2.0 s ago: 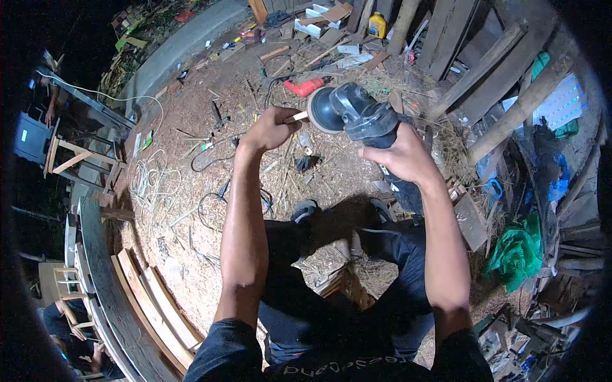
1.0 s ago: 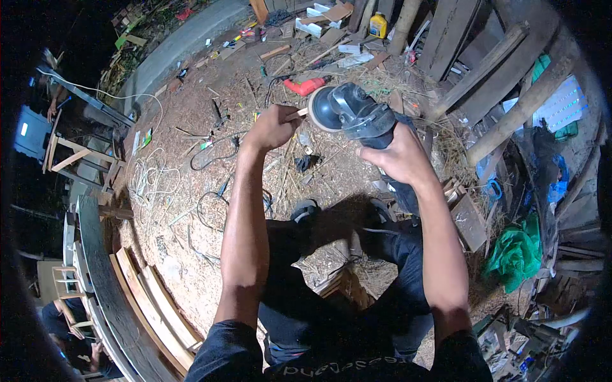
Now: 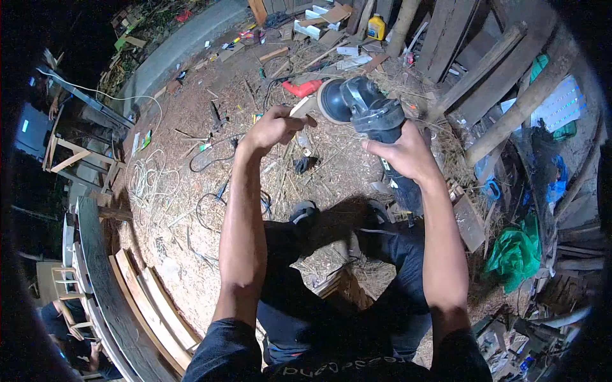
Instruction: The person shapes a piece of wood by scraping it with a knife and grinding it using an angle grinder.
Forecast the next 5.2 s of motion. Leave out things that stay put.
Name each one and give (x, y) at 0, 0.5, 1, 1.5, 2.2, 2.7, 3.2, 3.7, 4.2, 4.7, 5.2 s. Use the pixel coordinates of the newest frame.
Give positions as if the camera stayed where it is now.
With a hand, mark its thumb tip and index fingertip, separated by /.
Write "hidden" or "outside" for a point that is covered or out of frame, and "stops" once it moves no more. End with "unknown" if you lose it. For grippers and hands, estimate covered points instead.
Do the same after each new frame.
black and grey angle grinder: (381, 124) (378, 124) (380, 123) (378, 130) (377, 127) (375, 128) (378, 125) (393, 121) (370, 132) (375, 135) (373, 141)
small pale carved wood piece: (299, 107) (299, 108) (300, 111) (301, 111) (296, 110) (295, 114) (286, 116) (279, 96) (285, 111) (281, 121) (287, 126)
left hand: (305, 123)/(312, 125) (306, 122)/(313, 125) (309, 123)/(313, 122) (289, 118)/(297, 105) (279, 115)/(291, 102) (296, 124)/(297, 118) (294, 126)/(299, 119) (279, 96)/(302, 106) (278, 85)/(289, 113) (274, 93)/(280, 117) (281, 94)/(276, 125)
right hand: (368, 145)/(369, 126) (364, 149)/(367, 130) (367, 149)/(369, 130) (366, 153)/(367, 138) (366, 150)/(367, 135) (364, 152)/(364, 131) (367, 150)/(368, 128) (378, 132)/(383, 124) (355, 156)/(356, 139) (361, 158)/(363, 141) (360, 166)/(358, 146)

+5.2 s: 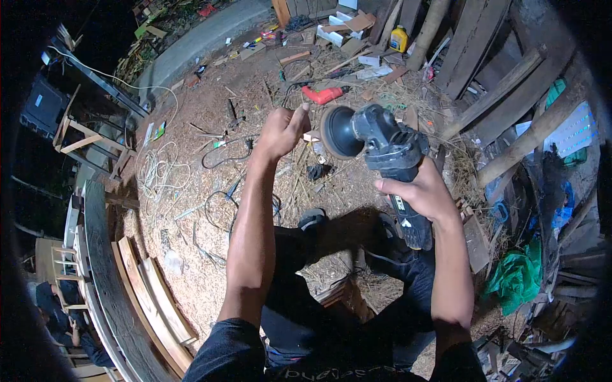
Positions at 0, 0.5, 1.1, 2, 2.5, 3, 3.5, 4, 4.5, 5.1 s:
black and grey angle grinder: (396, 161) (399, 158) (401, 131) (384, 140) (384, 145) (384, 141) (384, 144) (382, 145) (386, 144) (394, 142)
small pale carved wood piece: (310, 137) (297, 120) (296, 93) (303, 89) (294, 88) (300, 88) (296, 88) (293, 89) (290, 88) (291, 103)
left hand: (307, 104)/(298, 134) (290, 97)/(301, 118) (295, 93)/(293, 90) (305, 91)/(303, 94) (289, 87)/(288, 88) (298, 89)/(295, 91) (292, 89)/(289, 91) (289, 88)/(287, 91) (286, 87)/(289, 84) (283, 95)/(295, 90)
right hand: (381, 185)/(381, 165) (384, 178)/(387, 161) (381, 143)/(386, 132) (367, 159)/(370, 144) (368, 163)/(372, 147) (368, 162)/(370, 145) (367, 164)/(371, 145) (368, 163)/(370, 146) (371, 162)/(372, 144) (378, 160)/(383, 144)

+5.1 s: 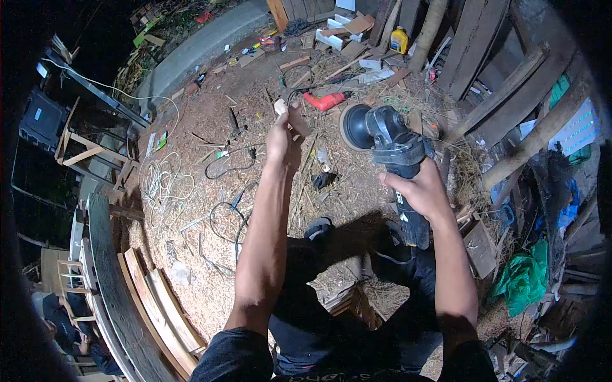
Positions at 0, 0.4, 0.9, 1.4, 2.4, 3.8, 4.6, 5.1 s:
black and grey angle grinder: (401, 159) (413, 154) (405, 156) (412, 156) (417, 154) (410, 157) stops
small pale carved wood piece: (293, 117) (318, 112) (335, 117) (328, 109) (326, 112) (329, 125) (320, 122) (323, 118)
left hand: (284, 110)/(295, 104) (310, 118)/(312, 116) (334, 118)/(342, 120) (320, 111)/(330, 106) (312, 110)/(321, 113) (323, 114)/(328, 126) (314, 111)/(320, 125) (316, 108)/(320, 117)
right hand: (385, 179)/(389, 162) (396, 169)/(400, 156) (389, 173)/(392, 158) (393, 175)/(397, 157) (398, 171)/(400, 157) (395, 179)/(397, 162) (399, 176)/(401, 158) (395, 175)/(399, 157)

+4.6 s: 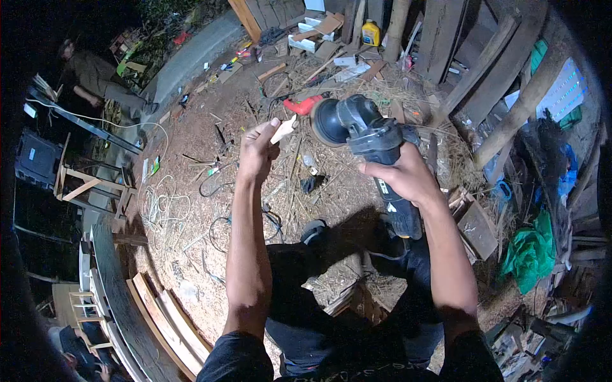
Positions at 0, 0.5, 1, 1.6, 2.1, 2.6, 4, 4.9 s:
black and grey angle grinder: (379, 146) (374, 145) (376, 145) (382, 141) (376, 149) (381, 145) (361, 145) (394, 139)
small pale carved wood piece: (283, 130) (286, 125) (292, 128) (293, 128) (296, 131) (293, 124) (291, 128) (291, 120)
left hand: (276, 120)/(284, 133) (278, 117)/(283, 125) (284, 119)/(290, 125) (284, 119)/(285, 130) (288, 118)/(291, 127) (278, 116)/(281, 124) (284, 123)/(291, 128) (287, 122)/(302, 119)
right hand: (364, 170)/(366, 152) (358, 170)/(361, 151) (361, 169)/(363, 150) (365, 164)/(367, 148) (365, 174)/(366, 154) (364, 170)/(367, 152) (349, 166)/(351, 146) (378, 154)/(382, 140)

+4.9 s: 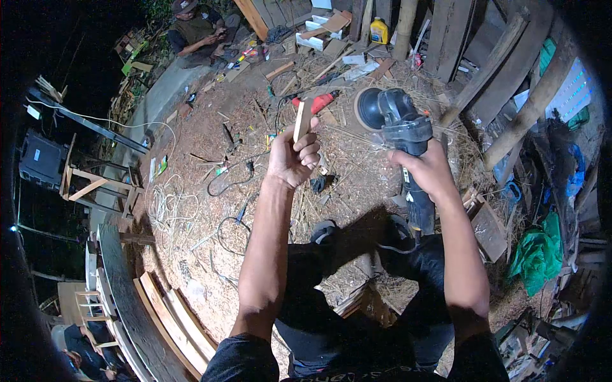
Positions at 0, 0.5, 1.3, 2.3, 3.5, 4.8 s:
black and grey angle grinder: (409, 141) (418, 140) (406, 145) (387, 158) (374, 165) (398, 150)
small pale carved wood piece: (302, 120) (307, 113) (309, 119) (308, 143) (298, 148) (303, 135)
left hand: (298, 123)/(314, 120) (305, 117)/(308, 113) (305, 118)/(308, 113) (313, 127)/(317, 128) (308, 126)/(314, 124) (302, 123)/(317, 114)
right hand: (393, 157)/(396, 142) (402, 150)/(409, 141) (389, 158)/(395, 151) (372, 181)/(374, 159) (365, 188)/(366, 166) (381, 170)/(382, 153)

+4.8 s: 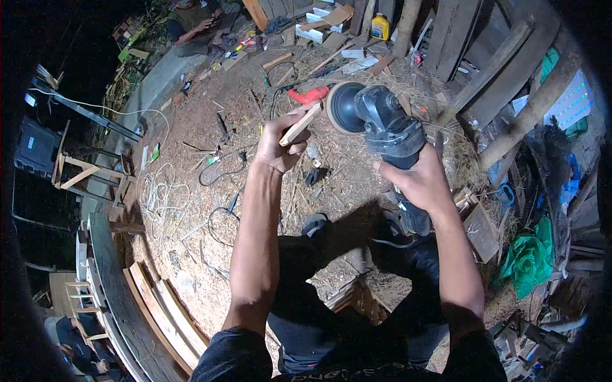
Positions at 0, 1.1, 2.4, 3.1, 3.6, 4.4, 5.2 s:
black and grey angle grinder: (398, 145) (391, 148) (386, 150) (389, 148) (409, 138) (415, 143) (508, 253)
small pale carved wood piece: (300, 125) (301, 132) (298, 130) (300, 132) (301, 122) (322, 109) (429, 202)
left hand: (300, 113)/(315, 104) (307, 115)/(320, 109) (305, 117)/(314, 115) (307, 116)/(314, 116) (298, 111)/(308, 99) (310, 108)/(299, 104) (426, 186)/(425, 179)
right hand: (380, 165)/(382, 147) (375, 170)/(377, 151) (376, 174)/(378, 149) (375, 169)/(377, 147) (392, 154)/(395, 140) (398, 156)/(401, 145) (519, 237)/(516, 230)

